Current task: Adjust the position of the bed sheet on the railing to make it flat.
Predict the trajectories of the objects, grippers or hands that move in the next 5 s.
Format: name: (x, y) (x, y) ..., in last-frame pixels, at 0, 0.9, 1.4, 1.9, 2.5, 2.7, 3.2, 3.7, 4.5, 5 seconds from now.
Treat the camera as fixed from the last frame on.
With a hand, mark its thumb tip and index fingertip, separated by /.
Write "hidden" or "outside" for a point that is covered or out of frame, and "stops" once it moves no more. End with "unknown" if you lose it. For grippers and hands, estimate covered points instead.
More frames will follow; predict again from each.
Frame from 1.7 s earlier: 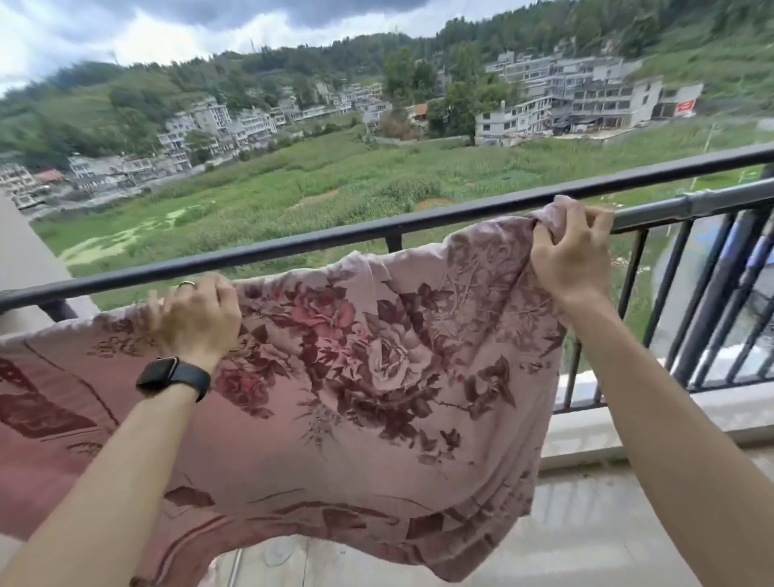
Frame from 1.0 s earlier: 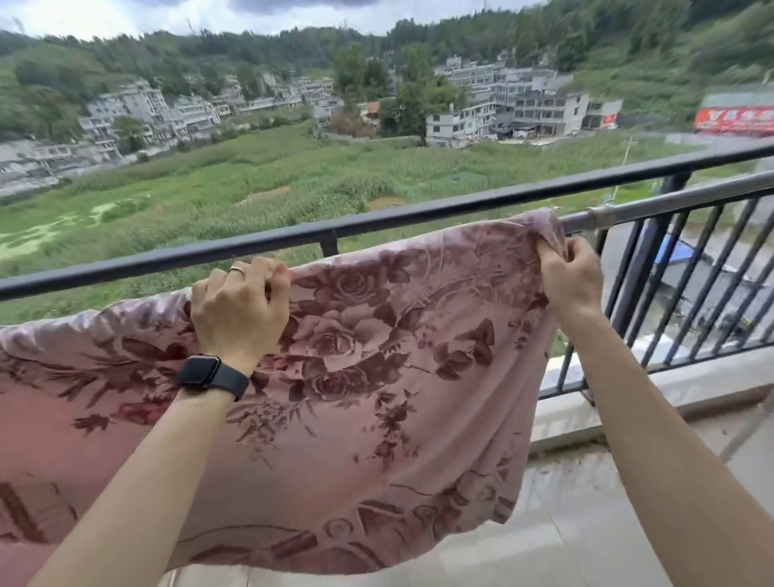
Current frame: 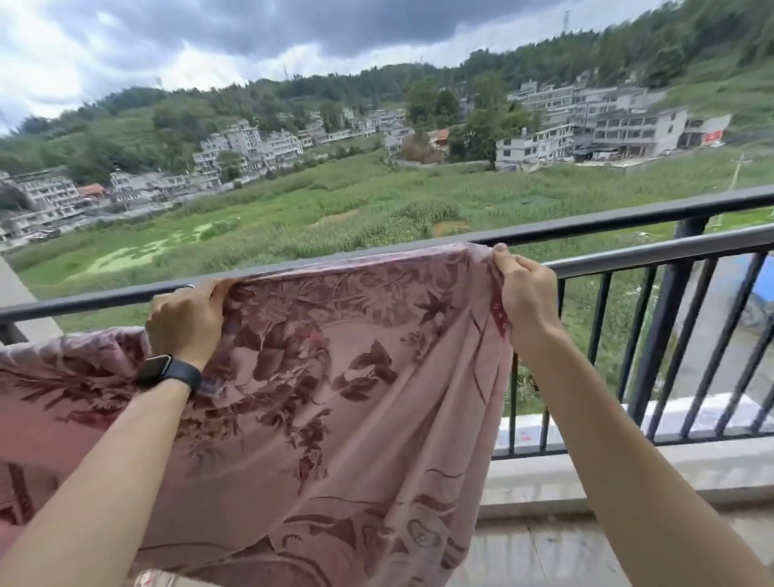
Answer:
pink floral bed sheet: (272, 418) (357, 387) (374, 402) (483, 410) (462, 410) (447, 416) (520, 397) (598, 341) (563, 369) (562, 401)
left hand: (226, 282)/(214, 294) (309, 254)/(307, 257) (492, 285)/(478, 264) (456, 278)/(468, 256) (589, 305)/(578, 300) (584, 349)/(569, 348) (600, 272)/(578, 253) (614, 220)/(595, 220) (625, 269)/(627, 258) (579, 304)/(562, 251)
right hand: (498, 242)/(482, 272) (594, 207)/(585, 205) (592, 279)/(552, 305) (685, 265)/(674, 274) (728, 286)/(706, 308) (717, 366)/(704, 380) (710, 281)/(693, 280) (725, 204)/(705, 216) (693, 247)/(671, 214) (558, 244)/(551, 244)

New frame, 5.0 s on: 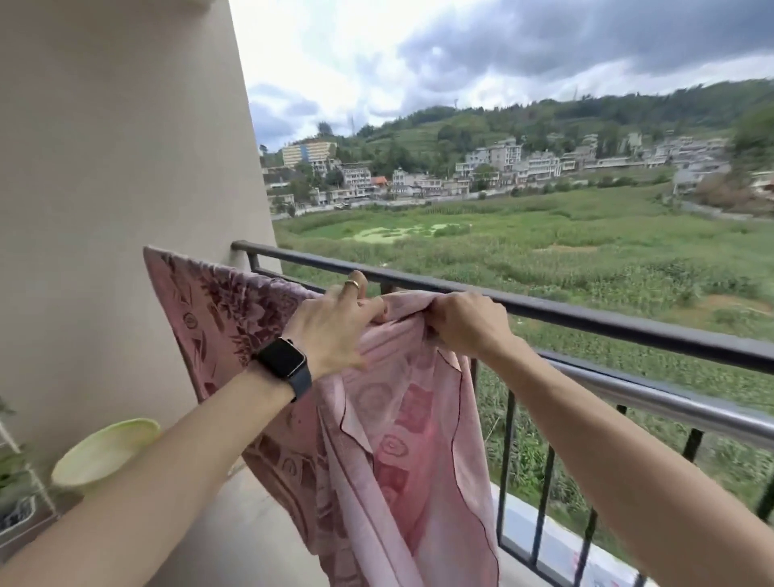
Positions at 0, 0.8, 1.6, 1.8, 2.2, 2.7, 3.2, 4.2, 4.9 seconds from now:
pink floral bed sheet: (296, 405) (286, 397) (470, 516) (570, 580) outside outside outside outside outside
left hand: (373, 360)/(374, 314) (398, 223)/(382, 258) outside outside outside outside outside outside outside
right hand: (424, 317)/(434, 316) (408, 277)/(432, 287) outside outside outside outside unknown

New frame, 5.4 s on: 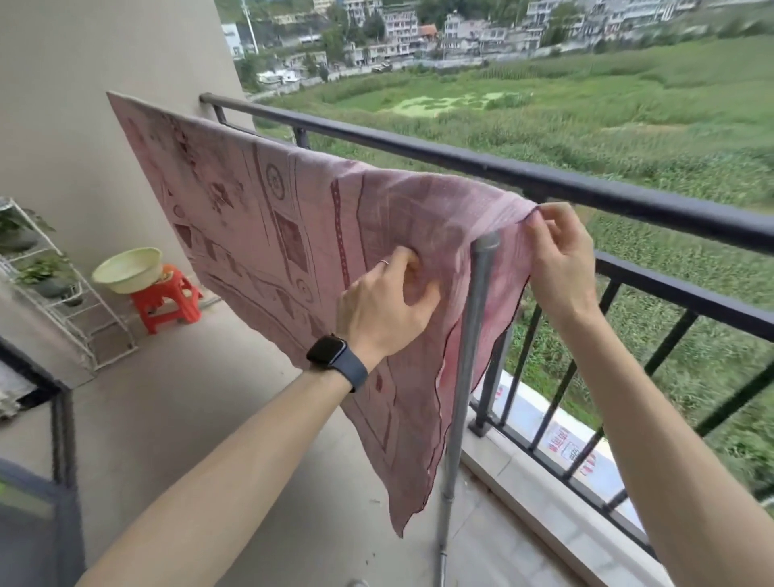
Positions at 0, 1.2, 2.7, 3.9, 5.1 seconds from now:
pink floral bed sheet: (290, 248) (295, 262) (295, 254) (291, 246) (306, 271)
left hand: (435, 281)/(417, 272) (480, 275)/(454, 278) (431, 274)/(429, 253) (442, 215)/(441, 180) (452, 425)/(463, 409)
right hand: (529, 211)/(518, 220) (507, 267)/(519, 282) (526, 253)/(545, 229) (529, 225)/(529, 203) (503, 396)/(500, 385)

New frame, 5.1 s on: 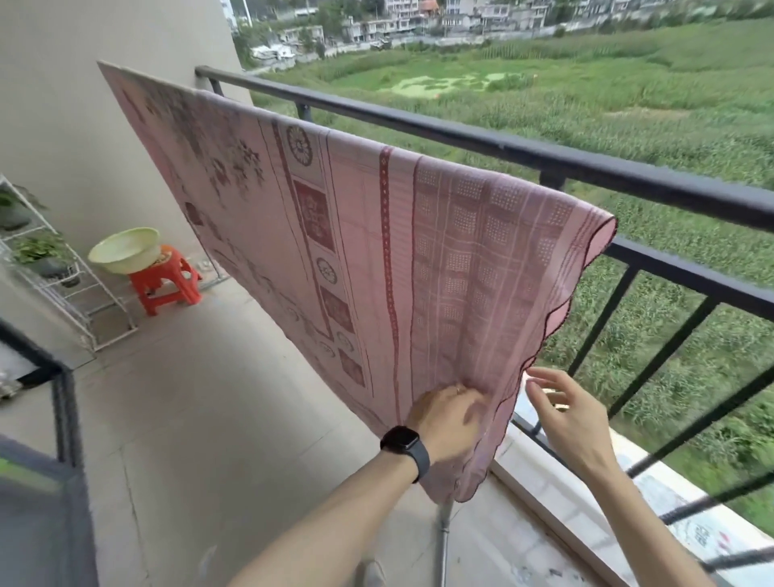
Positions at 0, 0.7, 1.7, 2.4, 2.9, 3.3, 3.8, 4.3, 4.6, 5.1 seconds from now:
pink floral bed sheet: (321, 254) (367, 219) (367, 219) (367, 219) (367, 219) (103, 91) (96, 92) (103, 93) (103, 96) (91, 91)
left hand: (471, 413)/(481, 397) (188, 388)/(189, 367) (27, 187)/(30, 178) (48, 130)/(54, 124) (79, 95)/(81, 89) (97, 78)/(105, 72) (103, 84)/(111, 81) (116, 86)/(122, 91) (114, 75)/(120, 80) (130, 110)/(134, 113)
right hand: (525, 385)/(523, 373) (239, 380)/(235, 371) (78, 169)/(78, 170) (66, 110)/(67, 107) (76, 70)/(79, 60) (87, 62)/(102, 60) (89, 65)/(100, 60) (97, 65)/(103, 61) stops

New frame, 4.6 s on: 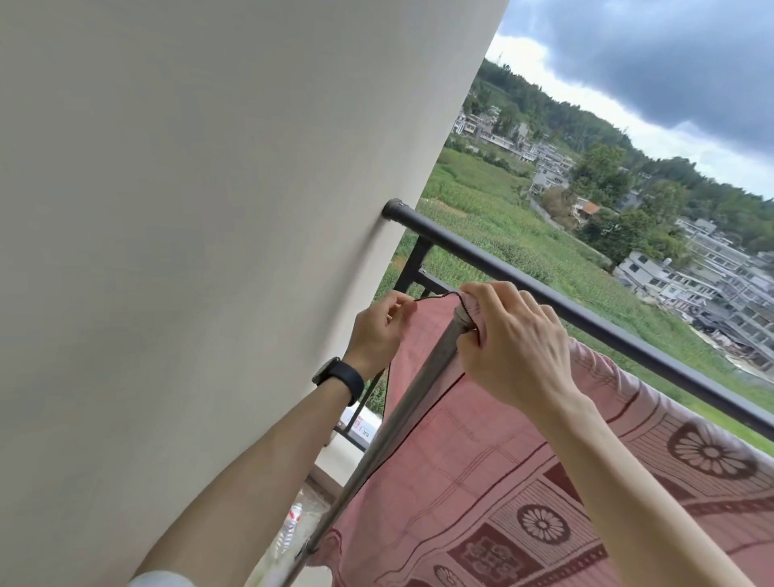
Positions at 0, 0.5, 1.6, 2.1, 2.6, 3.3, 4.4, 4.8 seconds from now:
pink floral bed sheet: (532, 472) (552, 488) (515, 441) (506, 441) (528, 448) (551, 466) (508, 458) (553, 514)
left hand: (415, 298)/(414, 309) (410, 397)/(420, 408) (381, 405)/(364, 394) (334, 442)/(337, 435) (340, 461)/(342, 459) (335, 397)/(340, 397) (325, 450)/(334, 437) (465, 293)/(455, 267)
right hand: (469, 332)/(470, 289) (471, 329)/(472, 294) (378, 452)/(397, 439) (387, 457)/(390, 465) (427, 525)/(442, 509) outside/(451, 573) (286, 567)/(310, 526) (514, 360)/(513, 339)

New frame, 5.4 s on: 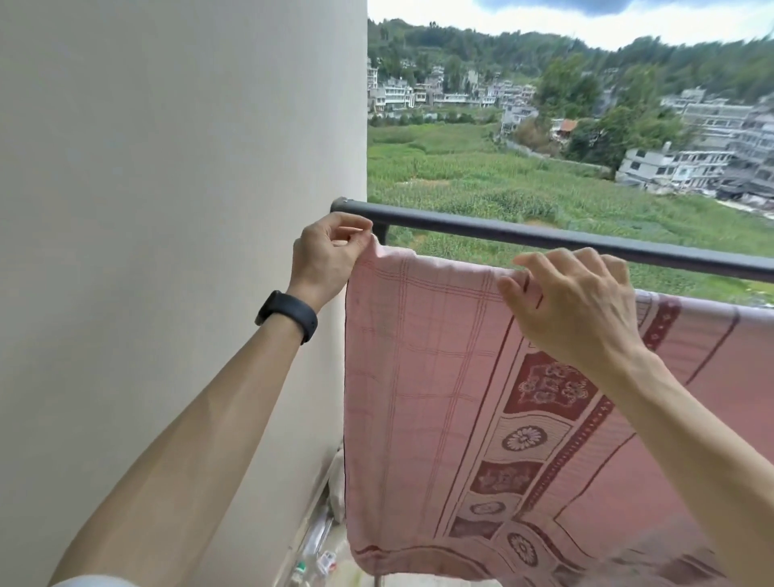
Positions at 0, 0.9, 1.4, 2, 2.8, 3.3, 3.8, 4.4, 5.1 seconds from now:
pink floral bed sheet: (556, 424) (621, 409) (648, 418) (619, 404) outside outside outside outside outside
left hand: (371, 228)/(371, 223) (464, 239)/(444, 256) (474, 241)/(456, 274) (558, 276)/(526, 291) (701, 314)/(652, 333) outside outside outside outside
right hand: (503, 279)/(521, 264) (643, 272)/(652, 267) (765, 285)/(766, 324) outside outside outside outside outside outside

